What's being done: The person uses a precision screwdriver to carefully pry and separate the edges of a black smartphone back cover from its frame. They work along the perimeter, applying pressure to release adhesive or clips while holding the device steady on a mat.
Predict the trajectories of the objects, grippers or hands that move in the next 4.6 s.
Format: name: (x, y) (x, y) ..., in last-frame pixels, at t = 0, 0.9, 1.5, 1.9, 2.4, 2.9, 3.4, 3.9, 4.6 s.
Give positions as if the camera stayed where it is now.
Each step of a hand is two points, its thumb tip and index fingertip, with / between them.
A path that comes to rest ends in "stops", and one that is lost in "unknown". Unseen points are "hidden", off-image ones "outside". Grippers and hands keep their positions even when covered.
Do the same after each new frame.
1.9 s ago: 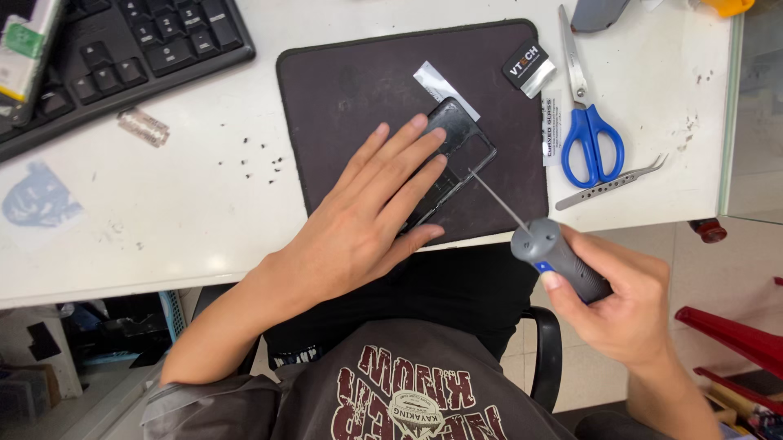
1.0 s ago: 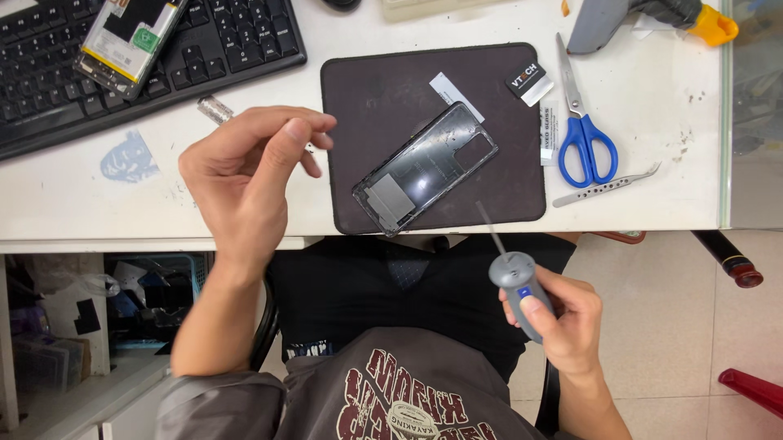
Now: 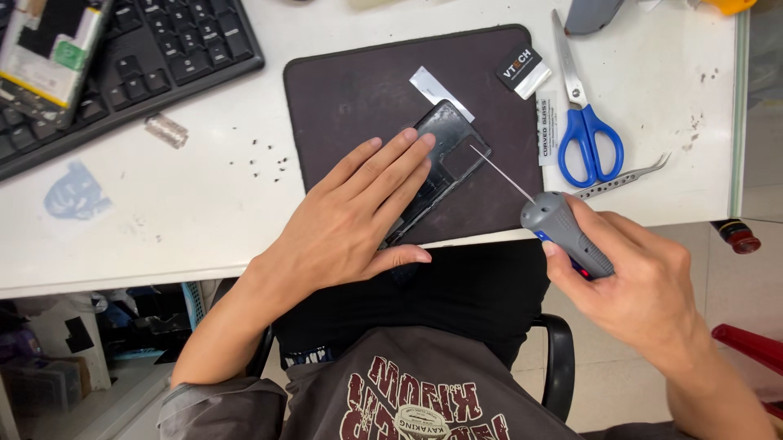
gray and blue electric screwdriver tool: (559, 229) (539, 223) (537, 228) (546, 224) (509, 264) (482, 290) (542, 273) (555, 234) (535, 210)
left hand: (431, 257)/(419, 160) (438, 255)/(423, 150) (440, 257)/(425, 151) (437, 256)/(424, 152) (425, 227)/(428, 196) (394, 216)/(410, 223) (244, 176)/(243, 156) (379, 239)/(372, 192) (431, 243)/(421, 168)
right hand: (551, 243)/(568, 198) (531, 247)/(545, 194) (531, 252)/(542, 198) (538, 245)/(549, 192) (507, 282)/(511, 236) (480, 307)/(486, 263) (537, 284)/(542, 256) (546, 247)/(563, 204) (533, 230)/(542, 176)

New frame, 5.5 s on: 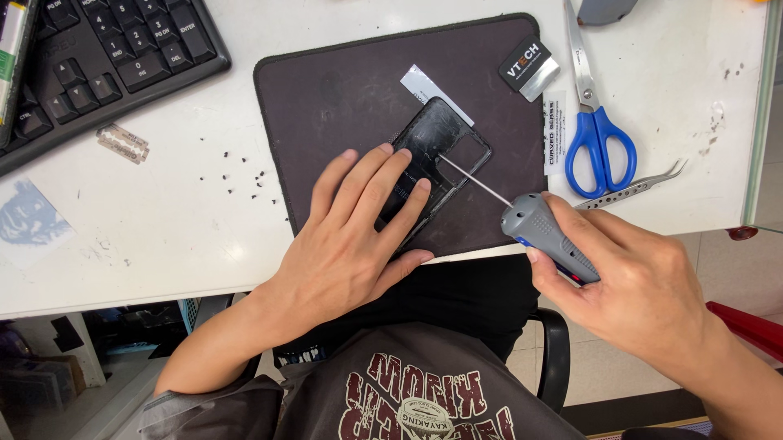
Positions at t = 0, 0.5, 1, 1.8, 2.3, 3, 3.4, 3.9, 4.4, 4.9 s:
gray and blue electric screwdriver tool: (542, 231) (532, 230) (528, 241) (488, 321) (575, 275) (581, 264) (565, 259) (556, 260) (572, 259) (549, 266)
left hand: (428, 258)/(420, 183) (428, 259)/(419, 185) (429, 258)/(418, 184) (341, 263)/(368, 277) (209, 194)/(194, 166) (419, 247)/(399, 169) (428, 193)/(388, 118) (405, 219)/(442, 170) (404, 215)/(442, 172) (409, 213)/(436, 177)
right hand: (538, 256)/(555, 201) (527, 256)/(538, 198) (523, 265)/(531, 209) (488, 342)/(490, 290) (569, 288)/(587, 250) (573, 277)/(592, 229) (559, 277)/(571, 226) (548, 286)/(564, 230) (563, 281)/(583, 225) (542, 295)/(559, 240)

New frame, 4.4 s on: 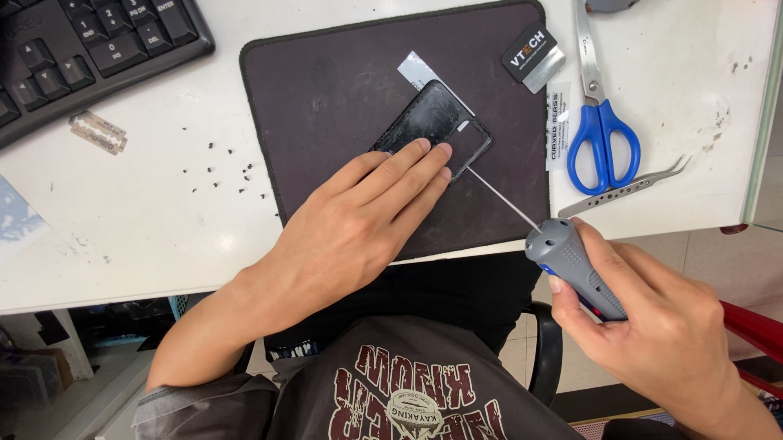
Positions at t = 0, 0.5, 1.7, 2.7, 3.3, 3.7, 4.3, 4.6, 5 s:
gray and blue electric screwdriver tool: (566, 259) (542, 266) (540, 273) (540, 276) (528, 285) (524, 289) (532, 283) (523, 291) (525, 292)
right hand: (557, 281)/(578, 225) (535, 295)/(553, 239) (534, 305)/(558, 246) (537, 308)/(556, 247) (524, 316)/(542, 255) (521, 320)/(538, 260) (528, 316)/(547, 255) (523, 322)/(539, 261) (521, 323)/(537, 261)

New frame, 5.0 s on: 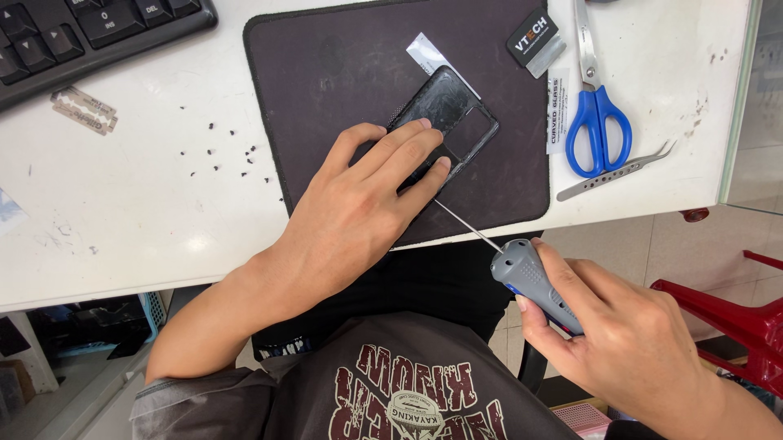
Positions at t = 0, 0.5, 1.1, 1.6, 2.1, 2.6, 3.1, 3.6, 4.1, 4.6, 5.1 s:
gray and blue electric screwdriver tool: (530, 276) (521, 286) (548, 272) (515, 291) (485, 304) (544, 275) (560, 268) (547, 257) (527, 268) (522, 275) (516, 279)
left hand: (408, 191)/(439, 160) (410, 191)/(439, 160) (406, 193)/(438, 157) (442, 261)/(446, 232) (386, 245)/(405, 245) (185, 202)/(186, 165) (273, 219)/(261, 169) (407, 188)/(357, 145) (405, 190)/(369, 163) (409, 190)/(373, 166) (410, 189)/(376, 167)
right hand: (527, 307)/(542, 246) (519, 316)/(530, 257) (547, 301)/(561, 246) (510, 309)/(519, 262) (486, 325)/(492, 276) (541, 290)/(541, 255) (552, 278)/(568, 242) (546, 278)/(557, 224) (530, 296)/(534, 239) (524, 304)/(530, 247) (520, 312)/(528, 257)

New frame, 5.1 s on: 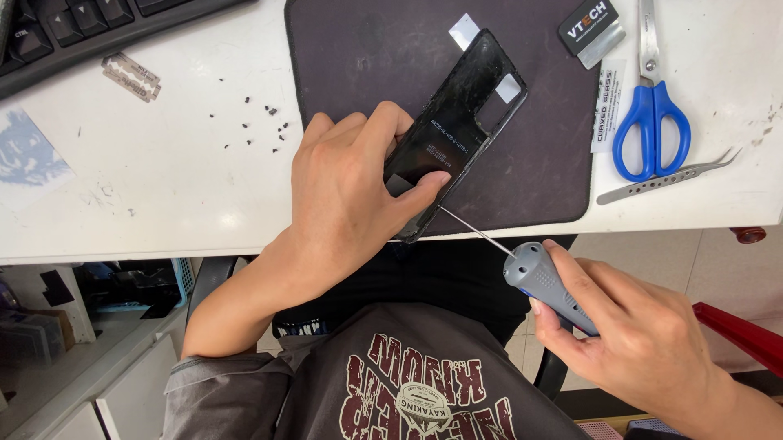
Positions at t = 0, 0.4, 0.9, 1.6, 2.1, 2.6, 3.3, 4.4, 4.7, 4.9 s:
gray and blue electric screwdriver tool: (542, 279) (538, 283) (535, 287) (531, 293) (532, 294) (532, 293) (530, 294) (542, 279) (561, 258) (559, 260)
right hand: (543, 313)/(557, 257) (538, 315)/(550, 256) (534, 319)/(546, 260) (531, 324)/(541, 265) (531, 327)/(540, 266) (532, 323)/(542, 265) (530, 323)/(540, 266) (540, 309)/(554, 251) (556, 286)/(570, 230) (553, 284)/(565, 227)

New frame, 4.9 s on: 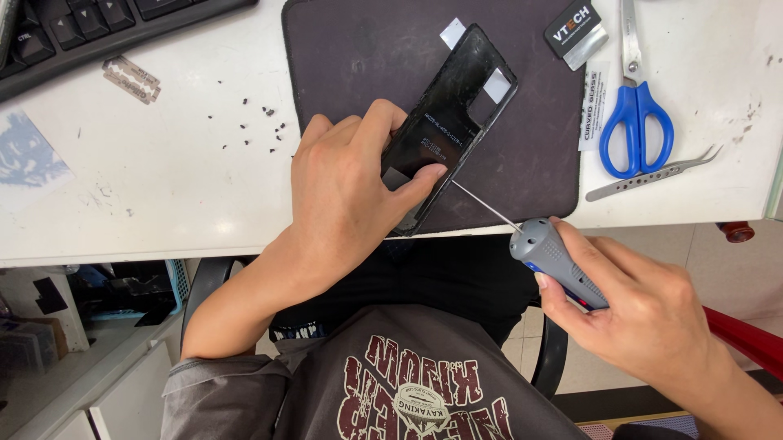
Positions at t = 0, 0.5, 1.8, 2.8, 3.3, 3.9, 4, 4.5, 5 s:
gray and blue electric screwdriver tool: (551, 254) (560, 241) (555, 246) (568, 263) (540, 269) (512, 270) (491, 279) (516, 298) (577, 252)
black smartphone back cover: (438, 128) (442, 126) (445, 131) (450, 147) stops
left hand: (437, 166)/(401, 142) (438, 165)/(401, 144) (436, 166)/(400, 139) (425, 208)/(433, 190) (353, 160)/(352, 160) (343, 207)/(349, 176) (404, 237)/(411, 208) (124, 114)/(172, 174) (231, 149)/(221, 138)
right hand: (546, 278)/(555, 222) (556, 265)/(569, 210) (548, 272)/(563, 216) (561, 277)/(572, 232) (538, 288)/(543, 246) (509, 287)/(518, 240) (489, 297)/(494, 251) (513, 315)/(518, 266) (572, 265)/(595, 222)

